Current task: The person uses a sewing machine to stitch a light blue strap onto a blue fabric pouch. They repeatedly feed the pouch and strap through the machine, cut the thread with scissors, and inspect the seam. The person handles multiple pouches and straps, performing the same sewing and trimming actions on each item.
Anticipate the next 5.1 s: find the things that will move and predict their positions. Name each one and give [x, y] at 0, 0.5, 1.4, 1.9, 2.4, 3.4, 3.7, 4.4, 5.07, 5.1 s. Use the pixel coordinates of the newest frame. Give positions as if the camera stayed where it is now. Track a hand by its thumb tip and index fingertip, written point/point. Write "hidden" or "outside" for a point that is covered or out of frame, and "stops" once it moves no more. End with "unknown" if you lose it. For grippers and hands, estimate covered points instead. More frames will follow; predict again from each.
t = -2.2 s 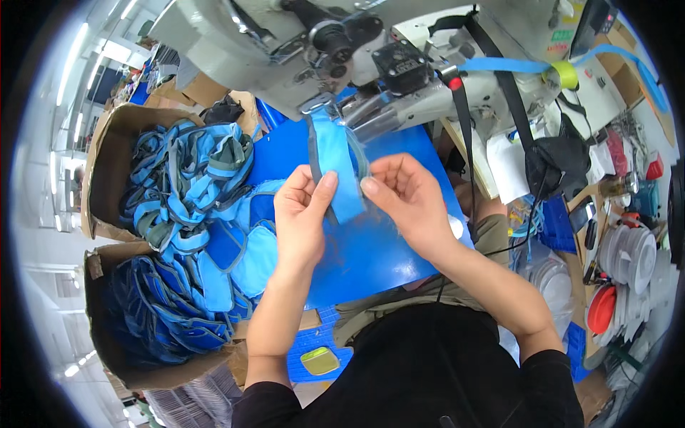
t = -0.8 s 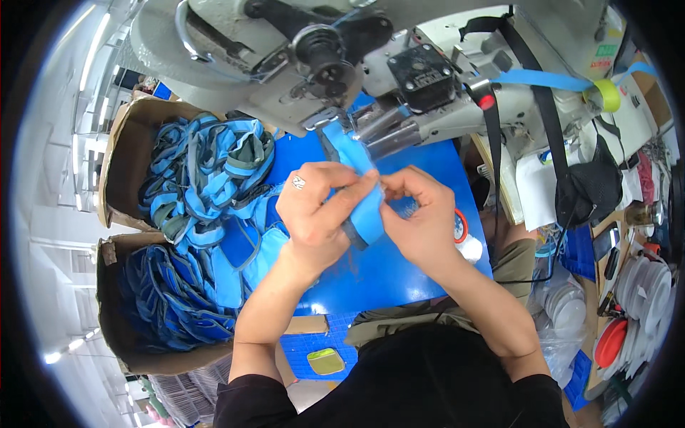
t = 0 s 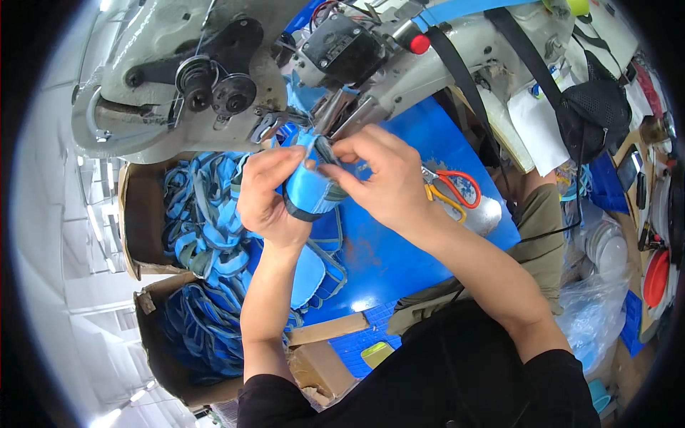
light blue and grey fabric loop strap: [310, 180] [331, 167] [347, 182] [338, 186] [326, 202] [313, 183] [294, 177] [312, 188] [329, 177] [329, 177]
left hand: [323, 166]/[303, 157] [335, 179]/[339, 159] [338, 175]/[334, 153] [332, 181]/[324, 156] [329, 178]/[319, 153] [317, 163]/[306, 146] [283, 146]/[295, 139] [320, 171]/[310, 148] [317, 171]/[318, 151] [314, 169]/[317, 149]
right hand: [331, 168]/[341, 156] [349, 170]/[353, 157] [352, 169]/[342, 154] [349, 179]/[340, 157] [344, 184]/[339, 164] [343, 163]/[336, 148] [340, 163]/[338, 148] [338, 164]/[337, 153] [343, 161]/[340, 149] [341, 158]/[339, 147]

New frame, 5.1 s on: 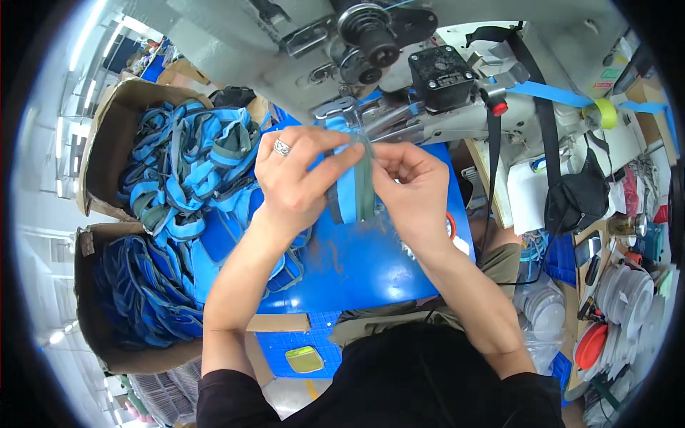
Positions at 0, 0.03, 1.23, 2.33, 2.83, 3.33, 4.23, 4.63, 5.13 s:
light blue and grey fabric loop strap: [349, 177] [349, 177] [350, 178] [354, 151] [345, 160] [351, 199] [354, 184] [352, 175] [350, 171]
left hand: [340, 167]/[353, 149] [339, 164]/[352, 146] [361, 157]/[342, 128] [401, 191]/[374, 142] [388, 198]/[354, 147] [365, 216]/[369, 211] [373, 175]/[375, 178] [366, 156]/[367, 159] [367, 166]/[368, 163]
right hand: [366, 166]/[366, 154] [366, 163]/[365, 152] [366, 175]/[369, 157] [414, 203]/[408, 177] [412, 206]/[407, 188] [394, 238]/[390, 219] [390, 228]/[391, 217] [383, 213]/[384, 200] [383, 205]/[382, 192]

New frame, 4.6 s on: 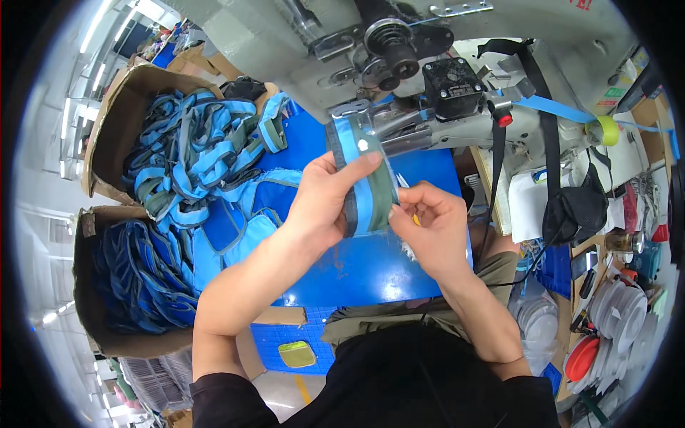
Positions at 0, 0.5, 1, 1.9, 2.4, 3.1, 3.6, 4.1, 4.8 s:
light blue and grey fabric loop strap: [360, 174] [358, 170] [352, 161] [352, 160] [345, 149] [351, 155] [352, 163] stops
left hand: [375, 157]/[375, 160] [375, 167]/[376, 163] [361, 161]/[364, 150] [364, 153]/[364, 143] [351, 153]/[355, 140] [362, 152]/[359, 130] [360, 159]/[350, 124] [360, 159]/[350, 124] [354, 153]/[353, 142]
right hand: [387, 213]/[389, 200] [387, 205]/[387, 193] [380, 184]/[383, 164] [376, 175]/[378, 160] [371, 174]/[380, 157] [375, 177]/[381, 162] [373, 177]/[375, 157] stops

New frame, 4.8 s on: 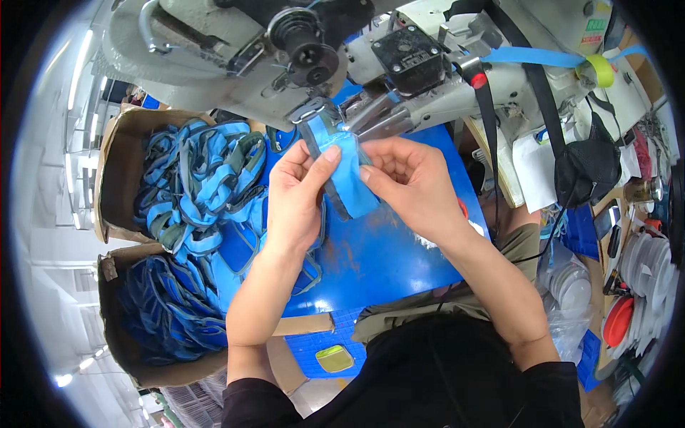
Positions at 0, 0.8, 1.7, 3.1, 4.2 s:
light blue and grey fabric loop strap: [340, 166] [344, 164] [336, 168] [334, 146] [359, 146]
left hand: [335, 152]/[334, 141] [337, 141]/[342, 141] [320, 148]/[332, 144] [358, 162]/[353, 149] [372, 152]/[353, 124]
right hand: [362, 173]/[358, 156] [370, 182]/[363, 161] [367, 185]/[365, 159] [374, 162]/[375, 144] [424, 128]/[422, 130]

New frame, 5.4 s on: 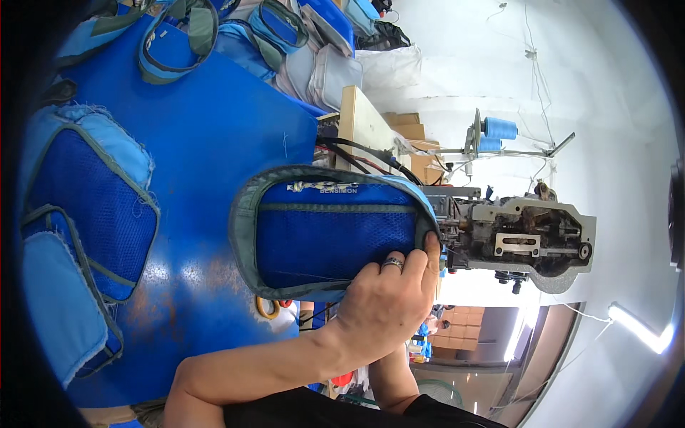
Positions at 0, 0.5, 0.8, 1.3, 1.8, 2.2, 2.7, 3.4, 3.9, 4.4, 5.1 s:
light blue and grey fabric loop strap: [334, 230] [343, 219] [385, 232] [380, 268] [377, 259] [346, 298] [345, 317] [250, 371] [335, 382] [317, 408] [308, 402]
blue pouch panel with mesh pocket: [334, 238] [340, 225] [392, 261] [381, 272] [377, 266] [345, 308] [348, 318] [274, 365] [340, 387] [324, 408] [324, 392]
scissors with red and yellow handles: [271, 302] [271, 302] [271, 302] [275, 276] [266, 278] [323, 330] [347, 316] [299, 309] [303, 325] stops
left hand: [422, 282]/[427, 244] [418, 282]/[406, 248] [395, 242]/[390, 244] [412, 240]/[396, 235] [397, 236]/[386, 236] [351, 293]/[340, 302] [365, 291]/[356, 287] [264, 350]/[259, 302] [344, 400]/[333, 375] [354, 416]/[335, 426] [333, 399]/[324, 407]
right hand: [401, 269]/[399, 263] [398, 264]/[396, 261] [389, 304]/[388, 279] [262, 314]/[276, 292] [266, 302]/[280, 266] [312, 363]/[316, 317] [333, 354]/[343, 294] [289, 327]/[299, 295] [337, 380]/[342, 365] [304, 399]/[308, 393] [311, 394]/[319, 383]

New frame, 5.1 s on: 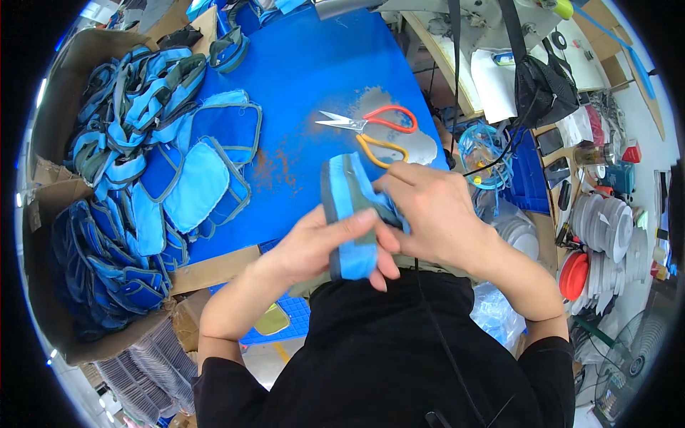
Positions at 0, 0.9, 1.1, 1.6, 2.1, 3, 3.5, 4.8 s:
light blue and grey fabric loop strap: [349, 214] [355, 192] [357, 213] [285, 211] [366, 274] [329, 282] [235, 197] [340, 152]
blue pouch panel with mesh pocket: [391, 212] [404, 173] [399, 212] [419, 231] [365, 217] [390, 248] [366, 158] [394, 172]
left hand: [368, 206]/[388, 238] [374, 198]/[394, 222] [356, 218]/[371, 251] [167, 190]/[179, 200] [385, 358]/[408, 354] [299, 256]/[303, 316] [267, 178]/[287, 167] [300, 150]/[382, 126]
right hand: [387, 221]/[394, 202] [412, 207]/[419, 175] [404, 198]/[415, 188] [439, 195]/[444, 191] [360, 211]/[354, 180] [411, 237]/[417, 232] [427, 130]/[414, 136] [405, 201]/[409, 146]

